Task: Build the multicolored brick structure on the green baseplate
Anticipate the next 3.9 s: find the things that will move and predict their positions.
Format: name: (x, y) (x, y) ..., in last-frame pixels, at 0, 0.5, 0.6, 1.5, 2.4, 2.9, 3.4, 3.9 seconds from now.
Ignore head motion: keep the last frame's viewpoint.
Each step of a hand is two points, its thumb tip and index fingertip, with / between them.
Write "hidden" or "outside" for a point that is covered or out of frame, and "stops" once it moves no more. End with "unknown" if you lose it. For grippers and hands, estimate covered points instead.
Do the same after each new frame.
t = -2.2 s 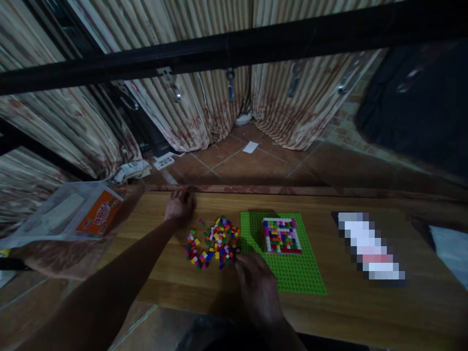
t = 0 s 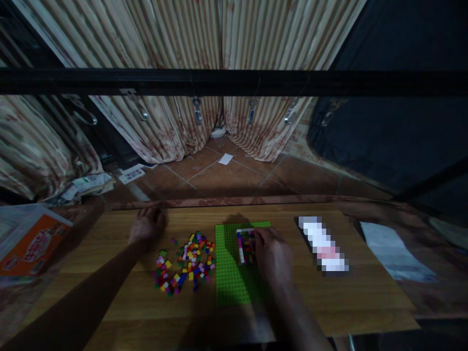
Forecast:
right hand: (259, 233)/(253, 231) (258, 233)/(252, 232) (257, 233)/(252, 232) (268, 240)/(260, 232) (264, 242)/(255, 233) (267, 243)/(260, 234) (259, 228)/(255, 221) (258, 232)/(251, 224)

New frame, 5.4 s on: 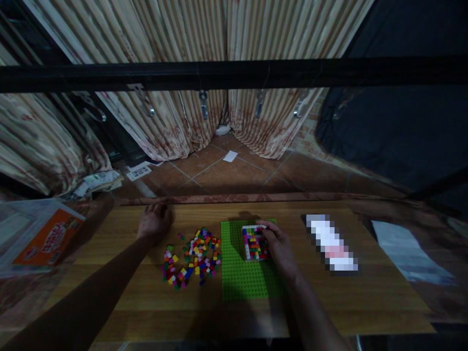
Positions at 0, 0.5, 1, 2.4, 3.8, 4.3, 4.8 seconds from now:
small purple brick: hidden hidden hidden hidden (222, 279) (265, 253) (266, 230)
right hand: (263, 229)/(256, 224) (263, 229)/(260, 219) (263, 229)/(259, 229) (233, 283)/(227, 281) (225, 281)/(218, 283) (271, 262)/(265, 257) (271, 233)/(265, 229)

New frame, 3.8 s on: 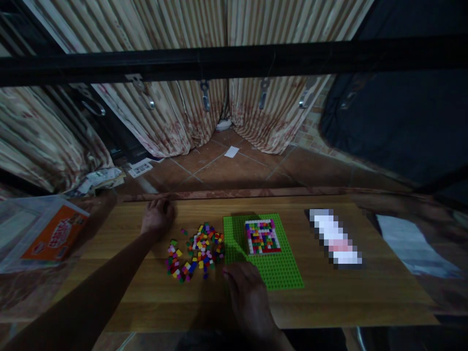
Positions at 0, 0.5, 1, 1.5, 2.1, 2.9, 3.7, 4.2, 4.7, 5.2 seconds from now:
small purple brick: (225, 272) (269, 247) (270, 224) stops
right hand: (229, 274)/(222, 276) (275, 255)/(269, 251) (274, 227)/(268, 224) (272, 225)/(266, 222) (270, 225)/(267, 223) (268, 222)/(269, 215) (266, 222)/(267, 214) (270, 218)/(265, 217) stops

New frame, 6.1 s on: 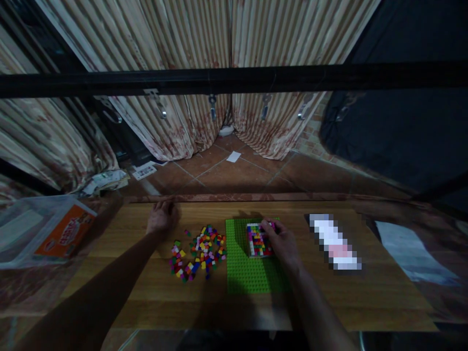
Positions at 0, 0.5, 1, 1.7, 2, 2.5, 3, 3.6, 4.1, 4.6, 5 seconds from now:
right hand: (262, 221)/(261, 222) (256, 222)/(259, 222) (272, 236)/(274, 229) (216, 275)/(212, 278) (208, 279)/(205, 282) (209, 278)/(205, 282) (211, 281)/(205, 282) (211, 278)/(204, 278) (211, 278)/(205, 278) (213, 282)/(205, 282) (219, 280)/(212, 279)

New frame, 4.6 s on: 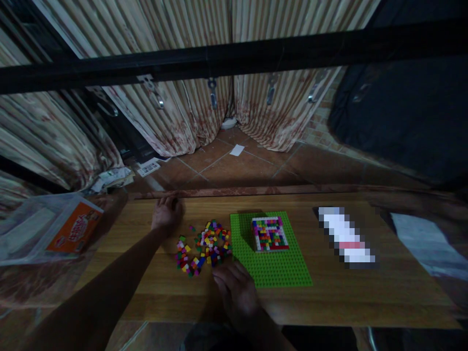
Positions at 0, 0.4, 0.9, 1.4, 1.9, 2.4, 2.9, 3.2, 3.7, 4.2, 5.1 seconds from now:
small dark brick: (214, 271) (219, 270) (219, 269) (219, 268) (220, 268) (219, 267) (223, 268) (238, 269) (283, 224) (281, 216) (278, 219)
right hand: (219, 277)/(211, 277) (224, 275)/(217, 274) (223, 274)/(217, 274) (223, 272)/(217, 274) (224, 271)/(217, 274) (223, 271)/(218, 275) (229, 273)/(220, 273) (243, 273)/(232, 269) (288, 228)/(283, 223) (283, 216)/(280, 215) (280, 221)/(275, 220)

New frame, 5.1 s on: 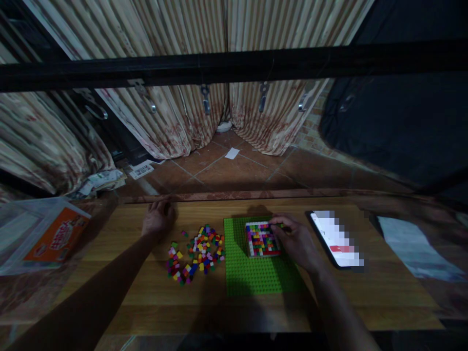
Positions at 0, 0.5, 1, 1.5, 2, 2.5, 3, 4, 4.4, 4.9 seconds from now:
small dark blue brick: hidden hidden hidden hidden hidden hidden hidden (200, 270) (202, 270) (221, 267)
right hand: (273, 226)/(269, 225) (271, 224)/(271, 218) (271, 225)/(268, 216) (270, 225)/(268, 218) (270, 226)/(267, 220) (268, 220)/(265, 220) (270, 221)/(266, 221) (203, 276)/(199, 279) (207, 272)/(204, 276) (224, 269)/(224, 264)

